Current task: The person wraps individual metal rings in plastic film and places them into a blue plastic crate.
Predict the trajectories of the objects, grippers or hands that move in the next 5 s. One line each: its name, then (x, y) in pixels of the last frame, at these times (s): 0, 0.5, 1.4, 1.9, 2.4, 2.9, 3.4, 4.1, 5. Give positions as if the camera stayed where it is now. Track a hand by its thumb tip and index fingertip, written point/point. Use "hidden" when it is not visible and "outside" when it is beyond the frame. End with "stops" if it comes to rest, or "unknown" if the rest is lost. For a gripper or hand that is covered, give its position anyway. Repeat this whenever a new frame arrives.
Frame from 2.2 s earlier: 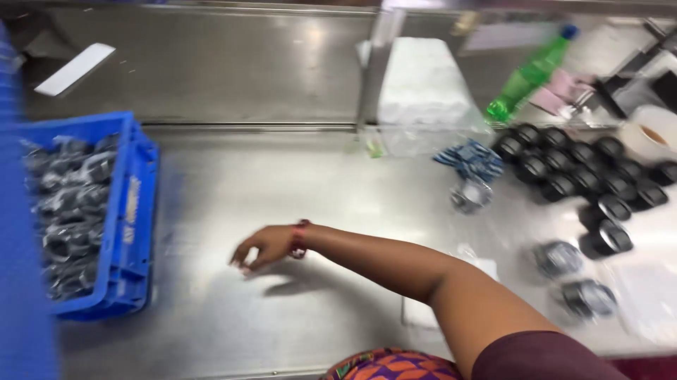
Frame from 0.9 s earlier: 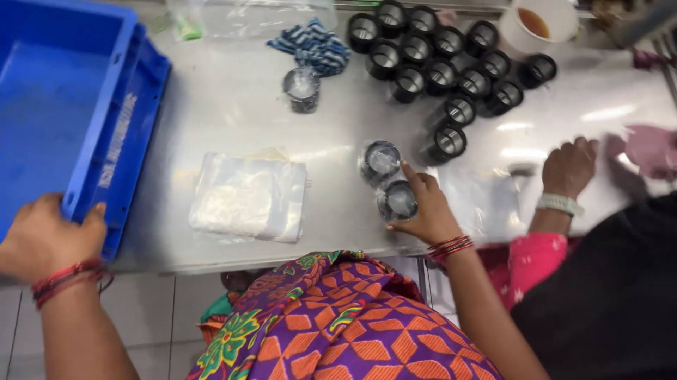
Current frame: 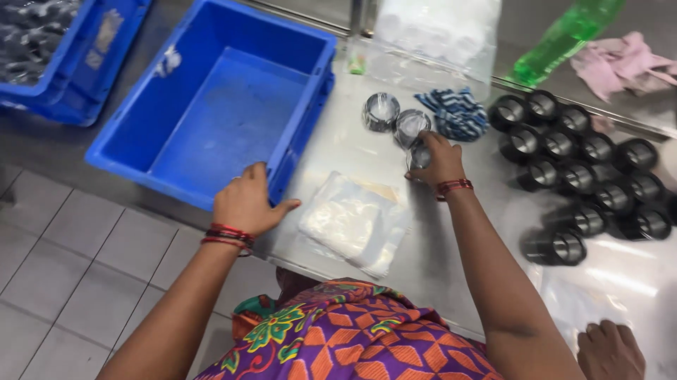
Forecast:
blue plastic crate: (220, 106) (231, 115) (209, 110) stops
plastic-wrapped metal ring: (411, 128) (382, 93) stops
plastic-wrapped metal ring: (420, 158) (372, 124) stops
black metal ring: (559, 248) (559, 248) (490, 238) (484, 254) (484, 254) (452, 252) (458, 240) (464, 239) (437, 137)
plastic-wrapped metal ring: outside outside outside outside outside outside outside outside (463, 192)
left hand: (296, 202)/(260, 169) (296, 203)/(259, 166) (396, 250)/(407, 249) (422, 247)/(421, 230) (434, 241)/(426, 229) (428, 243)/(424, 237) (453, 229)/(451, 222) (433, 243)/(438, 216) (416, 257)/(417, 248)
right hand: (409, 179)/(421, 134) (458, 194)/(466, 182) (469, 247)/(507, 227) (456, 263)/(487, 243) (456, 263)/(498, 237) (453, 254)/(460, 242) (420, 254)/(442, 223) (437, 245)/(452, 237) (451, 212)/(483, 174)

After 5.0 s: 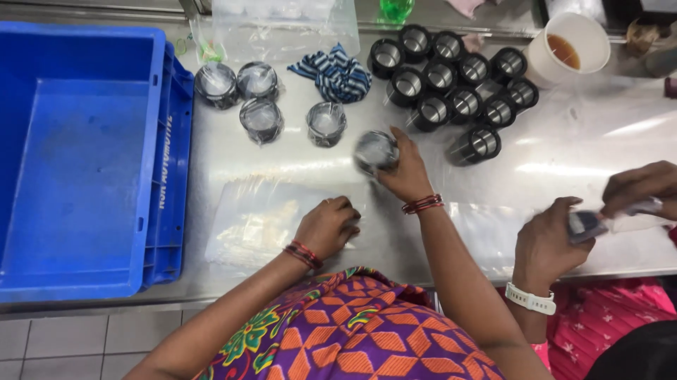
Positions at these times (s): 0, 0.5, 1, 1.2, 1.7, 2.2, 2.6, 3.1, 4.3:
plastic-wrapped metal ring: (376, 153) (358, 135) stops
black metal ring: (431, 112) (428, 132) (392, 181) (384, 209) (366, 199) (369, 200) (383, 176) (326, 133) (326, 133)
black metal ring: (406, 87) (406, 87) (406, 87) (406, 87) (406, 87) (406, 87) (406, 87) (403, 78) (368, 195)
left hand: (357, 230)/(355, 221) (358, 235)/(355, 230) (351, 200)/(346, 195) (352, 201)/(348, 197) (364, 186)/(363, 183) (354, 200)/(355, 192) (341, 225)/(343, 218) (343, 212)/(341, 212) (357, 201)/(356, 178)
right hand: (377, 173)/(392, 127) (412, 143)/(440, 118) (388, 200)/(396, 159) (383, 210)/(389, 185) (356, 218)/(358, 180) (368, 223)/(371, 198) (388, 196)/(393, 175) (388, 100)/(416, 71) (355, 198)/(371, 185)

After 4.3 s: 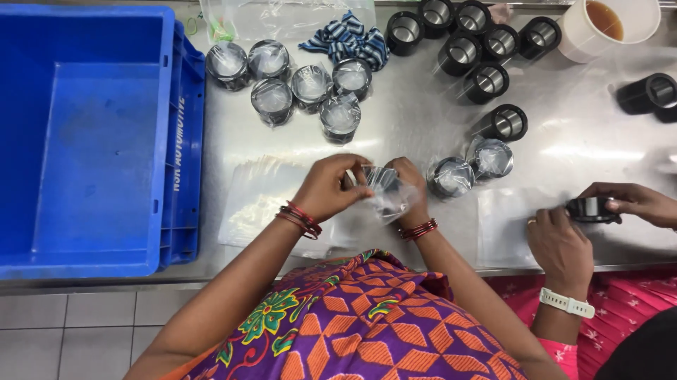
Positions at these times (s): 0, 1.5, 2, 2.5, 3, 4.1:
black metal ring: (340, 117) (340, 117) (340, 117) (340, 117) (340, 117) (348, 94)
black metal ring: (381, 184) (379, 112) (379, 112) (379, 112) (379, 112) (392, 160)
black metal ring: (505, 123) (404, 154) (344, 189) (370, 184) (382, 165) (390, 165)
left hand: (370, 190)/(370, 166) (350, 193)/(348, 189) (381, 184)/(379, 176) (367, 193)/(363, 161) (361, 188)/(355, 147) (370, 114)/(350, 70)
right hand: (368, 187)/(385, 173) (401, 175)/(404, 131) (398, 210)/(383, 167) (375, 185)/(383, 175) (385, 170)/(391, 153) (386, 180)/(388, 143)

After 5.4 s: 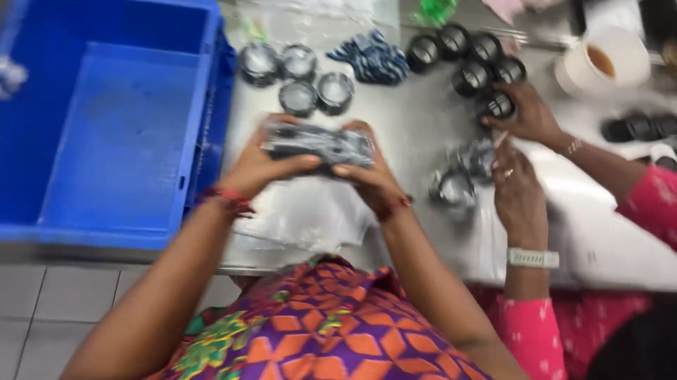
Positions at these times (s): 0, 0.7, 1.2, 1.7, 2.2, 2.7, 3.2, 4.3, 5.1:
plastic-wrapped metal ring: (298, 62) (298, 62) (298, 62) (298, 62) (298, 62) (298, 62) (298, 62) (301, 89) (129, 131)
plastic-wrapped metal ring: (298, 98) (298, 98) (298, 98) (298, 98) (298, 98) (310, 116) (304, 117) (285, 128) (112, 133)
black metal ring: (334, 92) (334, 92) (334, 92) (334, 92) (334, 92) (334, 92) (325, 102) (274, 114) (81, 135)
plastic-wrapped metal ring: (281, 141) (130, 208) (94, 218) (12, 208) stops
black metal ring: (307, 145) (154, 208) (116, 217) (41, 209) (41, 209) (41, 209) (41, 209) (41, 209) hidden
black metal ring: (355, 150) (205, 215) (176, 221) (100, 214) stops
black metal ring: (331, 148) (178, 209) (140, 216) (68, 209) (68, 209) (68, 209) (68, 209) (68, 209) hidden
left hand: (311, 165)/(296, 124) (141, 166)/(150, 183) (152, 187)/(160, 181) (139, 171)/(151, 164) (287, 110)/(298, 83) (302, 144)/(315, 110) (303, 147)/(320, 100) (292, 147)/(299, 109) (199, 172)/(209, 94)
right hand: (340, 171)/(346, 125) (201, 177)/(193, 175) (146, 203)/(195, 192) (161, 242)/(150, 219) (301, 211)/(297, 191) (395, 154)/(401, 132) (328, 126)/(330, 89) (310, 112)/(312, 79) (193, 161)/(211, 91)

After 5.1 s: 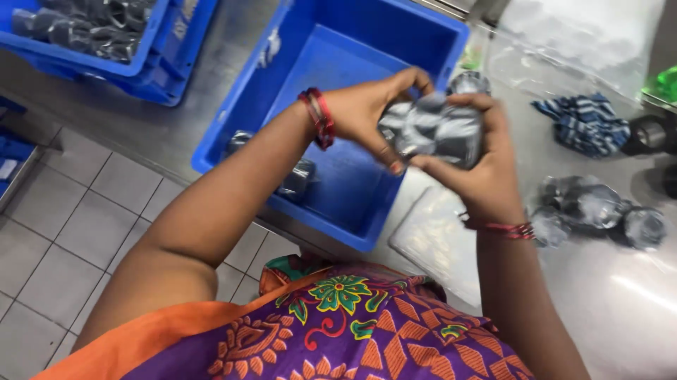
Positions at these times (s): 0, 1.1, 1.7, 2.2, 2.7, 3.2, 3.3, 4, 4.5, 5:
plastic-wrapped metal ring: (457, 135) (317, 213) stops
plastic-wrapped metal ring: (400, 127) (275, 195) stops
black metal ring: (427, 131) (295, 203) stops
plastic-wrapped metal ring: (642, 228) (634, 200) (645, 239) (664, 246) (601, 209) (603, 225) (600, 231) (617, 223) (482, 158) (312, 161)
plastic-wrapped metal ring: (594, 206) (594, 206) (561, 181) (558, 188) (551, 168) (555, 162) (562, 159) (545, 171) (402, 129) (280, 144)
plastic-wrapped metal ring: hidden hidden (552, 190) (552, 190) (552, 190) (552, 190) (552, 190) (536, 188) (429, 139) (299, 153)
left hand: (398, 169)/(434, 99) (347, 170)/(351, 139) (547, 218)/(578, 166) (535, 214)/(564, 175) (547, 159)/(559, 153) (548, 167)/(560, 153) (550, 181)/(560, 149) (546, 190)/(539, 156) (423, 129)/(424, 93) (300, 105)/(306, 117)
right hand: (416, 162)/(457, 101) (598, 220)/(655, 173) (664, 255)/(650, 219) (659, 254)/(649, 215) (552, 222)/(599, 181) (555, 232)/(588, 201) (552, 239)/(586, 208) (571, 219)/(614, 200) (482, 165)/(505, 110) (329, 137)/(330, 128)

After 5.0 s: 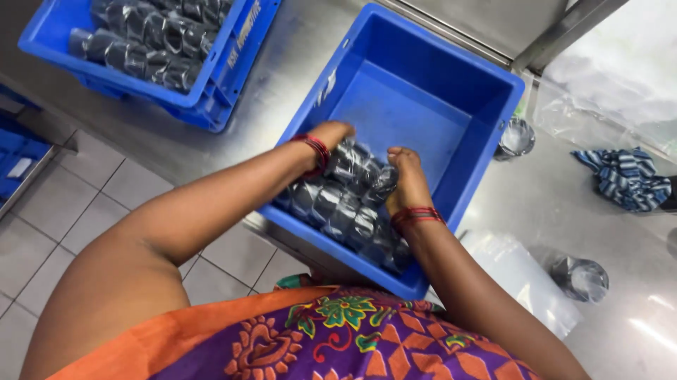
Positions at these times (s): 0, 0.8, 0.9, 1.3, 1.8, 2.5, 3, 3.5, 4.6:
plastic-wrapped metal ring: (514, 138) (514, 138) (514, 138) (514, 138) (509, 149) (375, 182) (408, 177) stops
plastic-wrapped metal ring: (582, 279) (582, 279) (582, 279) (549, 173) (522, 142) (396, 186) (425, 188) stops
plastic-wrapped metal ring: (379, 182) (368, 177) (363, 182) (366, 185) (366, 183) (357, 166) stops
plastic-wrapped metal ring: (341, 158) hidden hidden hidden hidden hidden hidden (297, 132) hidden
plastic-wrapped metal ring: (358, 169) hidden hidden hidden hidden hidden hidden (351, 146) (351, 146)
black metal ring: outside outside outside outside outside outside outside (655, 193) (591, 300)
left hand: (357, 118)/(358, 130) (362, 178)/(352, 155) (364, 180)/(353, 157) (369, 189)/(370, 176) (376, 188)/(379, 169) (418, 152)/(414, 161) (423, 163)/(422, 139) (490, 298)/(498, 295) (577, 283)/(574, 280)
right hand: (393, 157)/(392, 147) (547, 211)/(575, 200) (555, 240)/(611, 234) (518, 177)/(550, 162) (496, 153)/(528, 129) (378, 204)/(406, 168) (409, 210)/(420, 177) (604, 190)/(659, 153) (606, 282)/(577, 274)

